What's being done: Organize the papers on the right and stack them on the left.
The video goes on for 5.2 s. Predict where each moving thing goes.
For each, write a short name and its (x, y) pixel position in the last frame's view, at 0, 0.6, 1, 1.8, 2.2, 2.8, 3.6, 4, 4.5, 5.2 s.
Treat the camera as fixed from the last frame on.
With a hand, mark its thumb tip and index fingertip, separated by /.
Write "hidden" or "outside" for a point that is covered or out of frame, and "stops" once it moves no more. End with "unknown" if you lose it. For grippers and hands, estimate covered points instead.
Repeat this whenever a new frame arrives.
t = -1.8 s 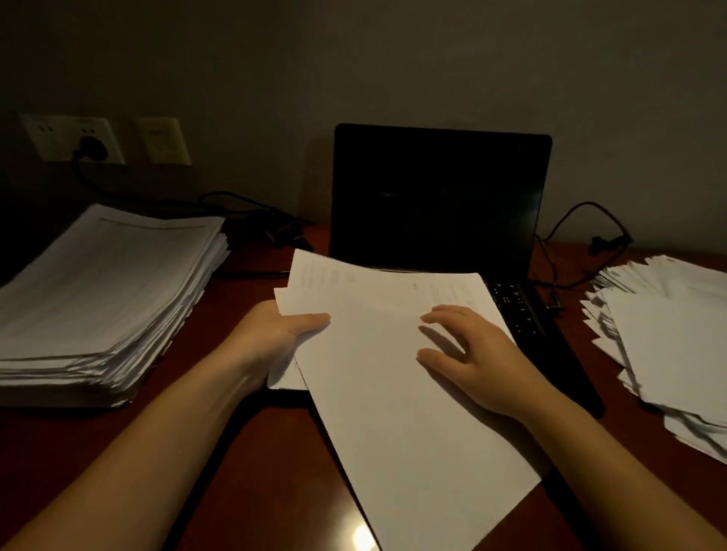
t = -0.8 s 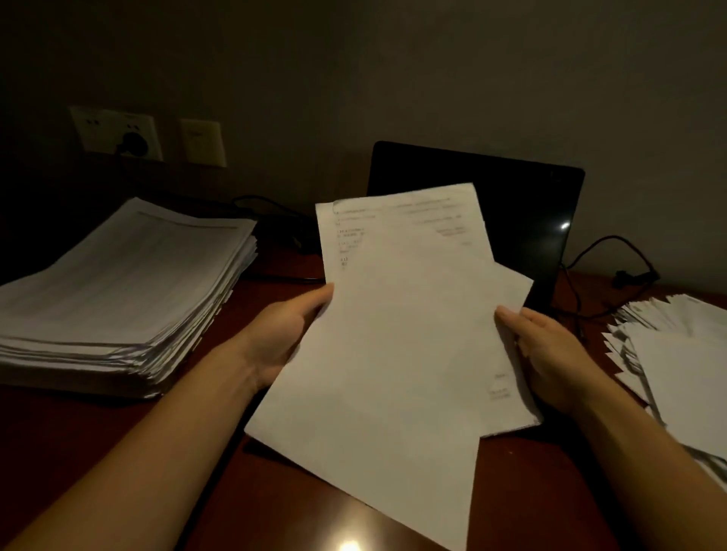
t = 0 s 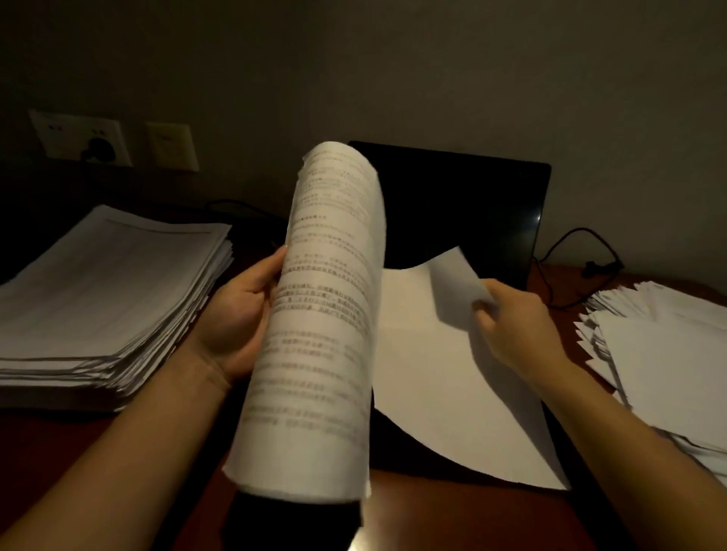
thin sheaf of printed pages: (324, 329) (388, 358) (393, 318) (395, 243) (274, 234) (77, 277) (79, 275) (78, 284) (78, 284) hidden
blank sheets with torn edges: (670, 369) (670, 369) (670, 369) (670, 369) (670, 369) (670, 369) (670, 369) (670, 369) (670, 369) outside
left hand: (299, 256)/(346, 268) (321, 296)/(330, 308) (334, 292)/(320, 267) (310, 268)/(321, 254) (206, 245)/(198, 204) (6, 276)/(19, 246) (97, 307)/(78, 286) (280, 293)/(258, 273) (589, 346)/(556, 335) (667, 355)/(626, 345)
right hand: (476, 303)/(472, 291) (467, 285)/(441, 295) (445, 283)/(447, 259) (438, 282)/(438, 260) (351, 252)/(355, 213) (176, 281)/(197, 244) (155, 305)/(171, 290) (346, 312)/(361, 281) (645, 376)/(649, 365) outside

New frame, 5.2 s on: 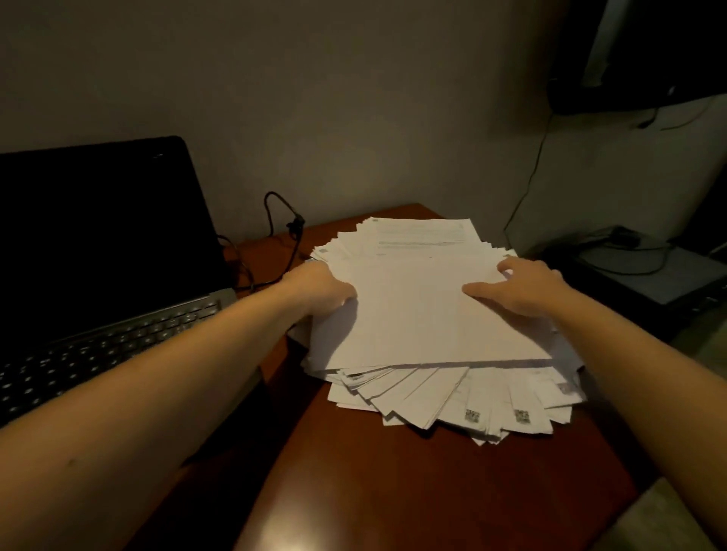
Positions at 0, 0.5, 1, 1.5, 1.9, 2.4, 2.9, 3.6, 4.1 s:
blank sheets with torn edges: (426, 312) (425, 302) (435, 326) (443, 332) (425, 305) (440, 302) (434, 347) (421, 357) (185, 370)
printed contract with QR code: (420, 233) (420, 233) (425, 236) (421, 242) (430, 237) (424, 225) (433, 248) (441, 188) (318, 134)
left hand: (356, 290)/(332, 293) (358, 273)/(318, 243) (358, 294)/(332, 287) (353, 290)/(331, 294) (364, 282)/(348, 283) (382, 291)/(371, 288) (365, 295)/(354, 293) (351, 305)/(345, 282) (195, 245)/(193, 240)
right hand: (463, 286)/(500, 272) (476, 276)/(492, 267) (487, 296)/(506, 298) (522, 278)/(528, 285) (486, 273)/(500, 276) (491, 278)/(508, 257) (488, 302)/(498, 289) (497, 284)/(506, 260) (400, 231)/(409, 212)

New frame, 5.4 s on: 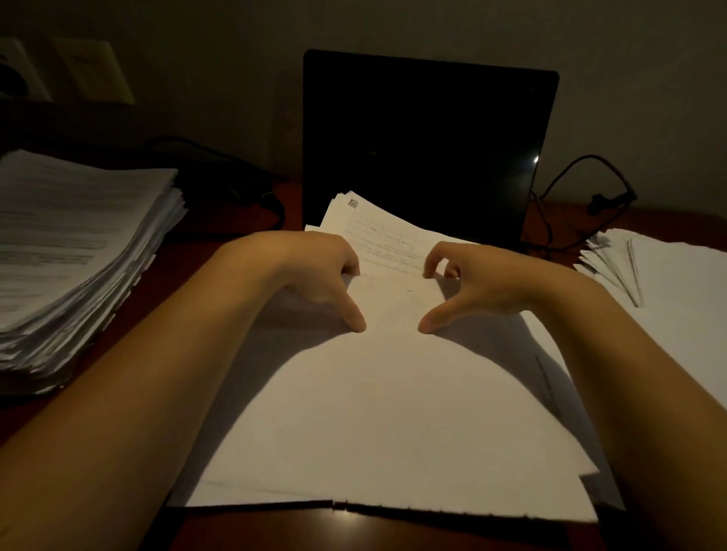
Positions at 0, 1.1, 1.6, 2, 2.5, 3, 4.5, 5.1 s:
blank sheets with torn edges: (392, 403) (471, 235) (476, 192) (482, 188) (477, 159) (491, 116) hidden hidden
printed contract with QR code: (381, 239) (339, 348) (337, 333) (310, 293) (290, 246) (328, 170) (429, 148) (341, 169)
left hand: (366, 328)/(344, 289) (346, 262)/(296, 265) (315, 238)/(295, 252) (302, 217)/(281, 213) (264, 162)/(261, 184) (274, 105)/(288, 116) (372, 183)/(377, 155) (270, 117)/(274, 105)
right hand: (418, 324)/(420, 271) (521, 241)/(529, 224) (520, 210)/(531, 200) (524, 207)/(537, 195) (519, 194)/(527, 175) (501, 164)/(512, 145) (469, 174)/(478, 145) (414, 137)/outside

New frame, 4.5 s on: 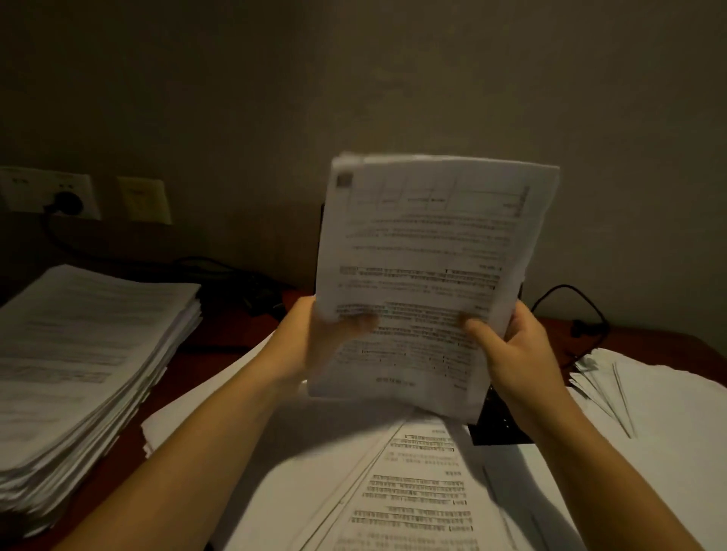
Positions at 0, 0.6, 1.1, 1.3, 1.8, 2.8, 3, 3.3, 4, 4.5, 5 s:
printed contract with QR code: (426, 284) (349, 306) (247, 266) (174, 221) (76, 352) (90, 350) (54, 347) stops
sheaf with blank top sheet: (352, 471) (352, 471) (352, 471) (352, 471) (352, 471) (352, 471) (352, 471) (308, 439) (334, 494) (347, 515) outside
left hand: (377, 322)/(381, 295) (296, 276)/(301, 267) (80, 193)/outside (14, 234)/outside outside (64, 373)/(61, 347) (214, 385)/(220, 350) (285, 400)/(263, 364) (310, 403)/(296, 383) (300, 411)/(290, 419) (340, 471)/(317, 403)
right hand: (462, 316)/(467, 292) (415, 299)/(490, 206) (262, 205)/(257, 205) (212, 215)/(208, 225) (123, 352)/(162, 300) (141, 376)/(153, 356) (270, 371)/(266, 367) (433, 412)/(427, 415) (423, 423)/(427, 419) (478, 455)/(515, 473) (509, 517)/(532, 527)

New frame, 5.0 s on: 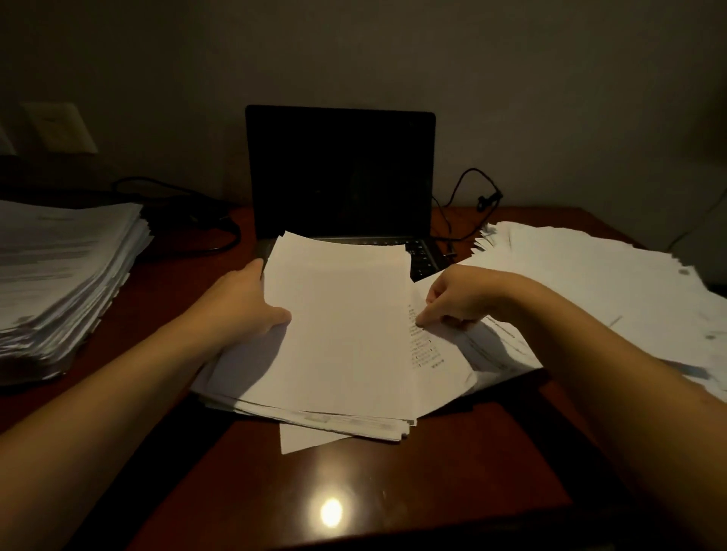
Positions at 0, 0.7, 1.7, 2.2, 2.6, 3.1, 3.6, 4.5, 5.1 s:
sheaf with blank top sheet: (329, 332) (404, 321) (428, 320) (435, 321) (433, 307) (418, 291) (373, 211) (328, 161) (283, 178)
left hand: (289, 313)/(266, 274) (333, 296)/(343, 273) (360, 297)/(361, 279) (363, 298)/(365, 280) (364, 299)/(359, 264) (352, 289)/(332, 243) (337, 239)/(334, 221) (297, 196)/(289, 176) (264, 234)/(260, 229)
right hand: (413, 319)/(430, 324) (502, 278)/(524, 286) (534, 308)/(550, 320) (507, 309)/(512, 303) (491, 295)/(529, 231) (473, 298)/(470, 276) (447, 254)/(442, 232) (367, 199)/(381, 171) (341, 218)/(344, 211)

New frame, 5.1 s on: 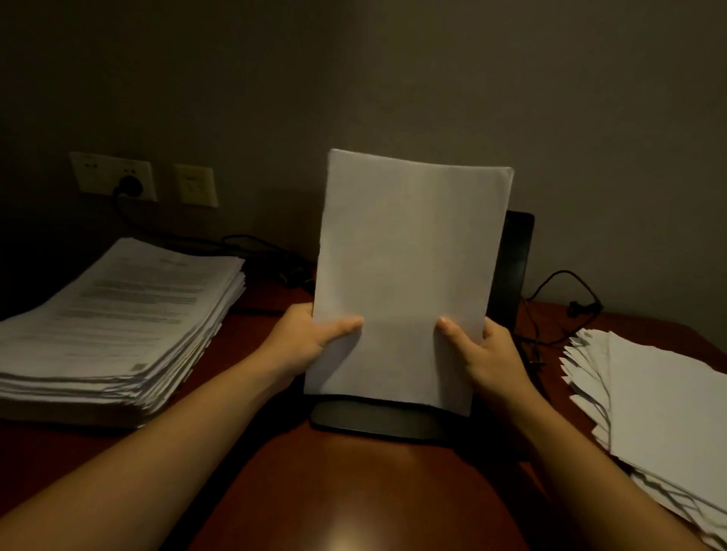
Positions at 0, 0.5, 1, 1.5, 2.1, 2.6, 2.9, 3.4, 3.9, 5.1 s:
sheaf with blank top sheet: (403, 284) (283, 276) (130, 299) (89, 311) (114, 301) (167, 309) hidden hidden hidden hidden
thick fanned bundle of white papers: (670, 415) (670, 415) (670, 415) (670, 415) (670, 415) (670, 415) (670, 415) outside outside outside
left hand: (360, 320)/(356, 311) (237, 282)/(244, 267) (76, 295)/(87, 265) (34, 316)/(54, 288) (124, 332)/(112, 309) (435, 354)/(423, 327) (584, 395)/(565, 365) (611, 396)/(592, 383) (665, 407)/(615, 378) (670, 387)/(664, 372)
right hand: (440, 318)/(443, 309) (356, 285)/(350, 272) (225, 300)/(248, 269) (170, 319)/(189, 293) (203, 335)/(233, 303) (493, 368)/(506, 369) (683, 412)/(688, 418) outside outside outside

